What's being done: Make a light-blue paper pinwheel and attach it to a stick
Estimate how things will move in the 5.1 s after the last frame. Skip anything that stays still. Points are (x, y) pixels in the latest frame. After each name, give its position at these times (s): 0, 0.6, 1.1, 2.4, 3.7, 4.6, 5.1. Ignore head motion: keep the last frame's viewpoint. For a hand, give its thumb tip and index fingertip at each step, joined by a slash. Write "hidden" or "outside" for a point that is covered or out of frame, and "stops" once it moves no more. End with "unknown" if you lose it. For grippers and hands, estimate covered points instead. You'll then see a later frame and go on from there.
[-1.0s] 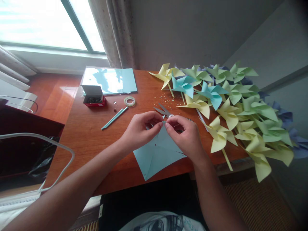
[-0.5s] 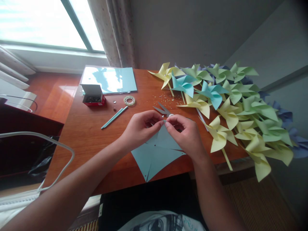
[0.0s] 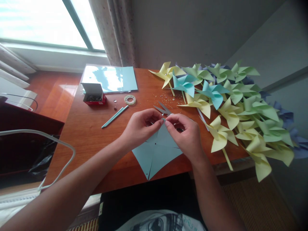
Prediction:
scissors with black and white handles: (170, 116) (170, 116) (170, 116) (170, 116) (170, 116) (175, 115) (185, 120)
right hand: (167, 122)/(165, 123) (165, 120)/(159, 119) (165, 121)/(158, 118) (171, 123)/(169, 123) (168, 123)/(168, 125) (180, 130)/(183, 115) (180, 136)/(182, 122)

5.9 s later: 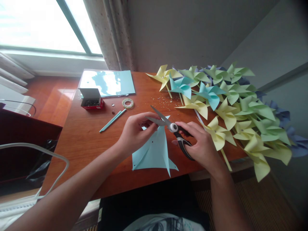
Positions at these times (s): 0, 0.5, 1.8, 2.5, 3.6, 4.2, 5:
light-blue paper square with diagonal cuts: (152, 142) (153, 143) (153, 143) (150, 141) (144, 145) (144, 142) (145, 143)
scissors with black and white handles: (173, 128) (174, 128) (173, 127) (173, 110) (173, 116) (171, 113) (171, 113)
left hand: (159, 124)/(163, 122) (159, 125)/(164, 123) (161, 124)/(163, 125) (162, 122)/(160, 123) (165, 123)/(160, 124) stops
right hand: (174, 140)/(174, 123) (175, 140)/(175, 123) (174, 139)/(175, 124) (177, 120)/(174, 117) (180, 129)/(179, 118) (158, 121)/(159, 121) (161, 123)/(161, 124)

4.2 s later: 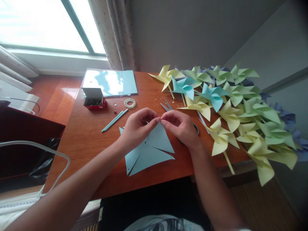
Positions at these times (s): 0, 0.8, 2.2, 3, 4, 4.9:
light-blue paper square with diagonal cuts: (145, 143) (147, 144) (164, 126) (148, 132) (148, 140) (150, 138)
left hand: (164, 122)/(158, 122) (162, 122)/(160, 123) (154, 112)/(153, 109) (157, 117)/(155, 117) (164, 122)/(162, 124) (164, 122)/(163, 124)
right hand: (161, 122)/(161, 122) (163, 124)/(163, 125) (184, 116)/(183, 116) (179, 112)/(178, 114) (164, 124)/(160, 124) (164, 123)/(164, 123)

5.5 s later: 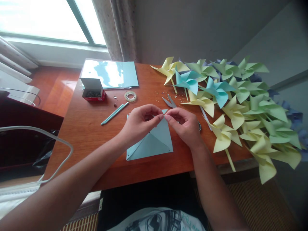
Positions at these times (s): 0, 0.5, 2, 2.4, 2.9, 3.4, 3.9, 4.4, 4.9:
light-blue paper square with diagonal cuts: (150, 133) (151, 133) (151, 135) (150, 138) (150, 139) (151, 137) (153, 137) (153, 139) (153, 134)
left hand: (167, 118)/(164, 118) (166, 118)/(164, 119) (165, 119)/(163, 119) (162, 119)/(162, 121) (162, 120)/(163, 121) (162, 118)/(162, 119) (163, 120)/(163, 121) (163, 119)/(162, 120) (160, 116)/(160, 117)

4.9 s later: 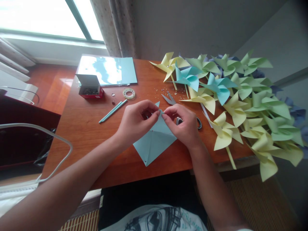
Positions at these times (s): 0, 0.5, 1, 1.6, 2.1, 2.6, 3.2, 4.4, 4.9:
right hand: (164, 115)/(164, 116) (165, 116)/(159, 112) (165, 116)/(157, 113) (166, 115)/(159, 111) (166, 113)/(162, 113) (165, 115)/(162, 116) stops

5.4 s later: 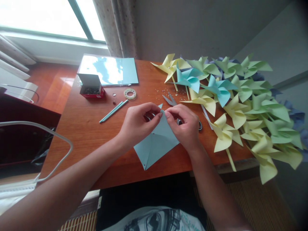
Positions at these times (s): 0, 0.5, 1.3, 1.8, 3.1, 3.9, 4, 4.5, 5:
right hand: (166, 113)/(165, 116) (165, 115)/(164, 116) (164, 115)/(162, 116) (165, 115)/(162, 116) (167, 114)/(166, 117) (167, 114)/(165, 117) (167, 114)/(165, 117) (167, 115)/(166, 117) (180, 106)/(177, 106)

